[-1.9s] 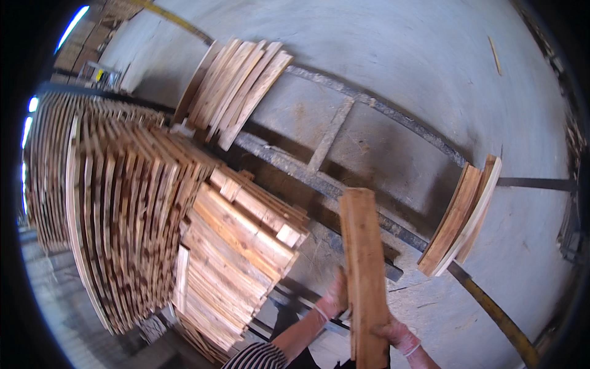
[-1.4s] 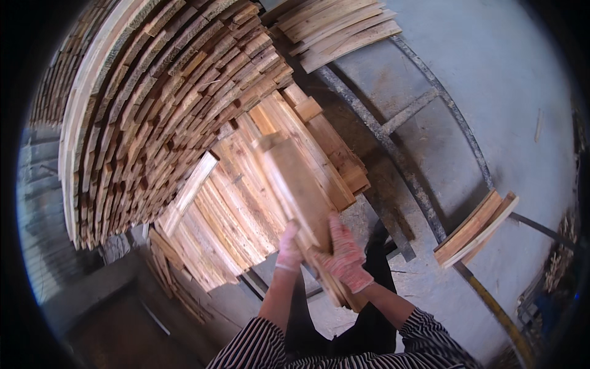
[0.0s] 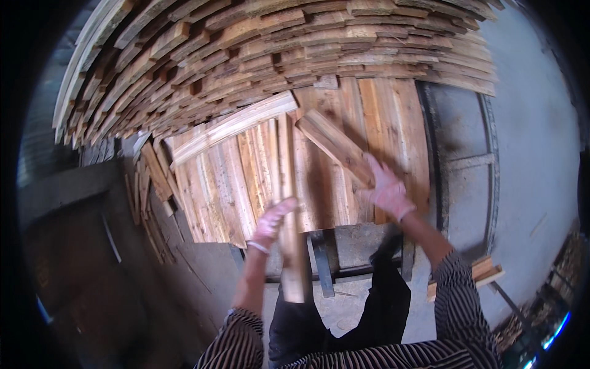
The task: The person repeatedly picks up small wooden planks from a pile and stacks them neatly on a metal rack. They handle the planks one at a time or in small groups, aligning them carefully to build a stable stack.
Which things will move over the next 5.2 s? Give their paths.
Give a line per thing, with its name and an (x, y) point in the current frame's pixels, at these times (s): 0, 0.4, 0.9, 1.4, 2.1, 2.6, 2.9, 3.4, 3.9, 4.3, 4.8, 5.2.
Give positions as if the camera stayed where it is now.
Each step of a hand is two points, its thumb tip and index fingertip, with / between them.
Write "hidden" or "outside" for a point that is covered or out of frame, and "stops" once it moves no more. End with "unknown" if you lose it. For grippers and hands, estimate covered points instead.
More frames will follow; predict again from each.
reddish-brown wooden plank: (343, 152) (363, 119) (372, 122) (363, 114) stops
tan wooden plank: (289, 208) (251, 206) (254, 207) (254, 207) (248, 200) (253, 213) (254, 213) hidden hidden hidden hidden hidden
light grained wooden plank: hidden (260, 197) (263, 203) (263, 203) (343, 193) (367, 201) (359, 192) (372, 196) stops
whitish wooden plank: (234, 125) (234, 125) (259, 116) (232, 123) stops
long pale wooden plank: (479, 280) (479, 280) (479, 280) (479, 280) (479, 280) (479, 280) (479, 280) (479, 280) (477, 284) (462, 244) (457, 231) (454, 225)
bunch of orange-brown planks: (470, 272) (470, 272) (470, 272) (470, 272) (470, 272) (470, 272) (470, 272) (470, 272) (470, 272) (470, 272) (465, 283) (463, 276)
left hand: (298, 200)/(295, 191) (259, 211)/(256, 180) (212, 150)/(204, 125) (240, 180)/(225, 159) (264, 209)/(254, 181) (245, 222)/(243, 202) (254, 222)/(243, 198) (374, 258)/(382, 235) (450, 277)/(451, 263) (461, 251)/(458, 244) (454, 249)/(462, 232) (451, 274)/(445, 271)
right hand: (364, 191)/(372, 153) (375, 132)/(364, 104) (376, 133)/(364, 108) (298, 177)/(296, 148) (377, 212)/(377, 179) (386, 200)/(378, 183) (380, 192)/(380, 179) (434, 280)/(448, 284) (455, 287)/(460, 293) (460, 286)/(456, 299) (449, 293)/(453, 293) (459, 283)/(449, 288)

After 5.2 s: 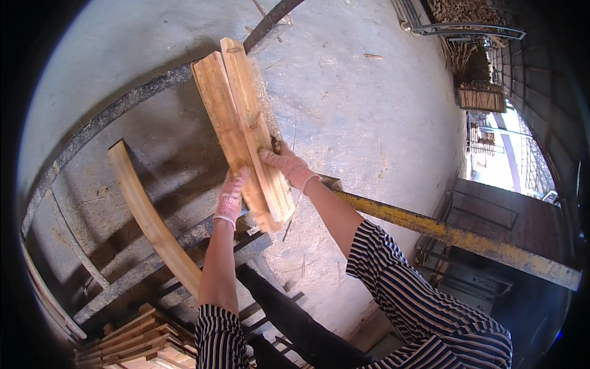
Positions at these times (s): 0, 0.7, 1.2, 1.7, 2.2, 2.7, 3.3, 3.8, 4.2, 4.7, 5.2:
bunch of orange-brown planks: (244, 138) (238, 306) outside outside outside outside outside outside outside outside outside
left hand: (243, 167)/(244, 163) (271, 343)/(261, 310) outside outside outside outside outside outside outside outside outside
right hand: (258, 156)/(277, 145) (274, 310)/(265, 286) outside outside outside outside outside outside outside outside outside

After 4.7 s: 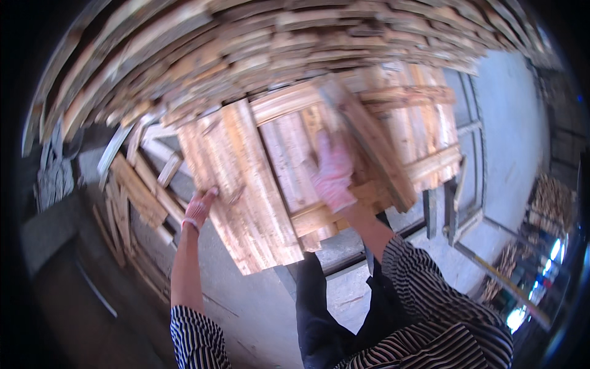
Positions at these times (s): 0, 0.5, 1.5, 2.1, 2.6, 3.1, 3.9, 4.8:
long pale wooden plank: (459, 183) (459, 183) (459, 183) (457, 179) (477, 188) (552, 78) hidden hidden
streaked orange wooden plank: (212, 198) (208, 200) (242, 210) (242, 210) (242, 210) (242, 210) hidden hidden
bunch of light tan planks: (447, 57) (447, 57) (447, 57) (447, 57) (447, 57) (447, 57) (447, 57) (430, 47)
left hand: (214, 189)/(209, 193) (209, 192)/(202, 195) (197, 186)/(170, 186) (388, 231)/(361, 217) (440, 213)/(413, 199) (431, 249)/(407, 235) (464, 197)/(449, 185) (402, 32)/(398, 34)
right hand: (304, 164)/(317, 134) (275, 168)/(289, 138) (348, 210)/(361, 184) (443, 192)/(451, 199) (469, 210)/(464, 207) (551, 186)/(548, 148) (540, 122)/(541, 99) (453, 65)/(438, 71)

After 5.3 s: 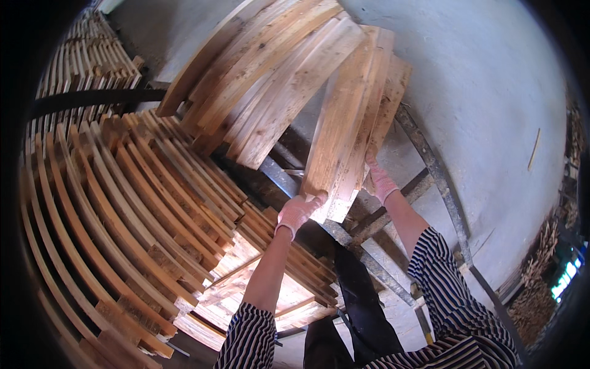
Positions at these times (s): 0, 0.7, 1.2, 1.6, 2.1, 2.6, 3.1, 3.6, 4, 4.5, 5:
bunch of light tan planks: (355, 125) (399, 183) (407, 245) (369, 241) (322, 276) (254, 293) (242, 297) stops
bunch of pale brown planks: (290, 92) (290, 92) (290, 92) (290, 92) (290, 92) (290, 92) (290, 92) (312, 99) (319, 109) (339, 124) (377, 229)
left hand: (319, 198)/(295, 200) (389, 226)/(376, 212) (390, 238)/(395, 240) (359, 221)/(367, 222) (312, 349)/(292, 311) (255, 325)/(235, 319) (287, 184)/(254, 162) (284, 117)/(250, 96) (304, 134)/(277, 111) (297, 142)/(284, 141) (359, 233)/(353, 225)
right hand: (362, 152)/(351, 151) (424, 225)/(405, 210) (427, 230)/(412, 231) (388, 213)/(377, 211) (335, 331)/(325, 301) (260, 336)/(267, 305) (322, 228)/(337, 205) (316, 120)/(303, 121) (324, 125)/(301, 131) (325, 143)/(319, 144) (365, 228)/(366, 218)

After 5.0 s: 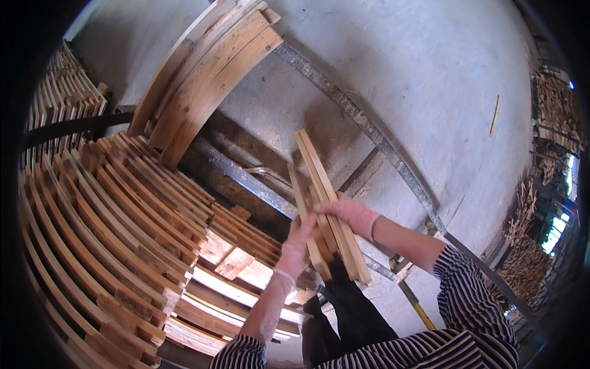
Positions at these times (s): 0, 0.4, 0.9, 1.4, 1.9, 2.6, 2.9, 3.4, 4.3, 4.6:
bunch of light tan planks: (230, 300) (230, 300) (230, 300) (230, 300) (227, 309) (227, 307) (224, 318) (223, 321) (219, 313) (224, 311)
bunch of pale brown planks: (327, 208) (321, 231) (297, 313) (244, 314) (245, 312) (244, 309) stops
pinkish wooden plank: hidden hidden hidden hidden hidden hidden hidden (221, 349) (208, 336) (207, 337)
left hand: (308, 212)/(307, 209) (319, 243)/(316, 230) (315, 364)/(281, 344) (278, 334)/(255, 326) (244, 331)/(231, 327) (239, 318)/(230, 316) (238, 325)/(235, 321) (226, 356)/(228, 348) (214, 342)/(212, 335) (213, 341)/(211, 335)
right hand: (316, 208)/(318, 201) (318, 219)/(312, 222) (311, 330)/(300, 315) (247, 326)/(245, 301) (235, 318)/(234, 302) (239, 317)/(239, 303) (241, 316)/(239, 302) (250, 316)/(239, 301) (227, 313)/(219, 308) (227, 324)/(214, 317)

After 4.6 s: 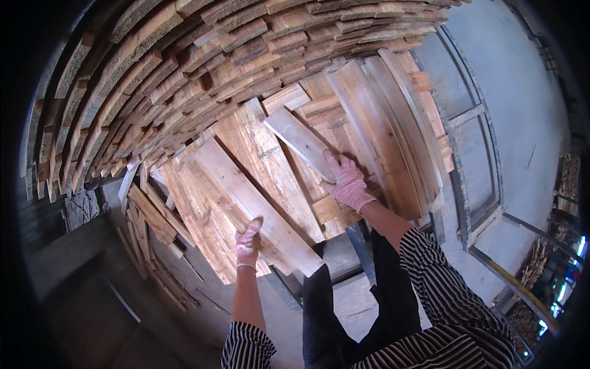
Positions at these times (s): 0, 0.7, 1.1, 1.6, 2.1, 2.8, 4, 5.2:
bunch of light tan planks: (364, 134) (364, 123) (359, 145) (360, 150) (364, 147) (343, 187) (282, 194) (290, 193)
bunch of pale brown planks: (401, 134) (401, 134) (401, 134) (401, 134) (401, 134) (369, 158) (305, 172) (355, 140)
pale plank with dark knot: (318, 159) (295, 160) (295, 160) (295, 160) (295, 160) (295, 160) hidden hidden
weathered beige wooden plank: (415, 120) (415, 120) (415, 120) (431, 111) (419, 118) (419, 124) stops
left hand: (258, 223)/(254, 220) (260, 221)/(241, 221) (329, 147)/(326, 146) (365, 151)/(353, 139) (375, 147)/(372, 146) (344, 190)/(346, 182) (277, 190)/(295, 183) (266, 187)/(278, 181)
right hand: (325, 182)/(327, 151) (371, 154)/(385, 124) (356, 169)/(362, 144) (426, 137)/(434, 107) (420, 132)/(428, 107) (377, 197)/(384, 157) (298, 222)/(313, 179) (362, 161)/(368, 139)

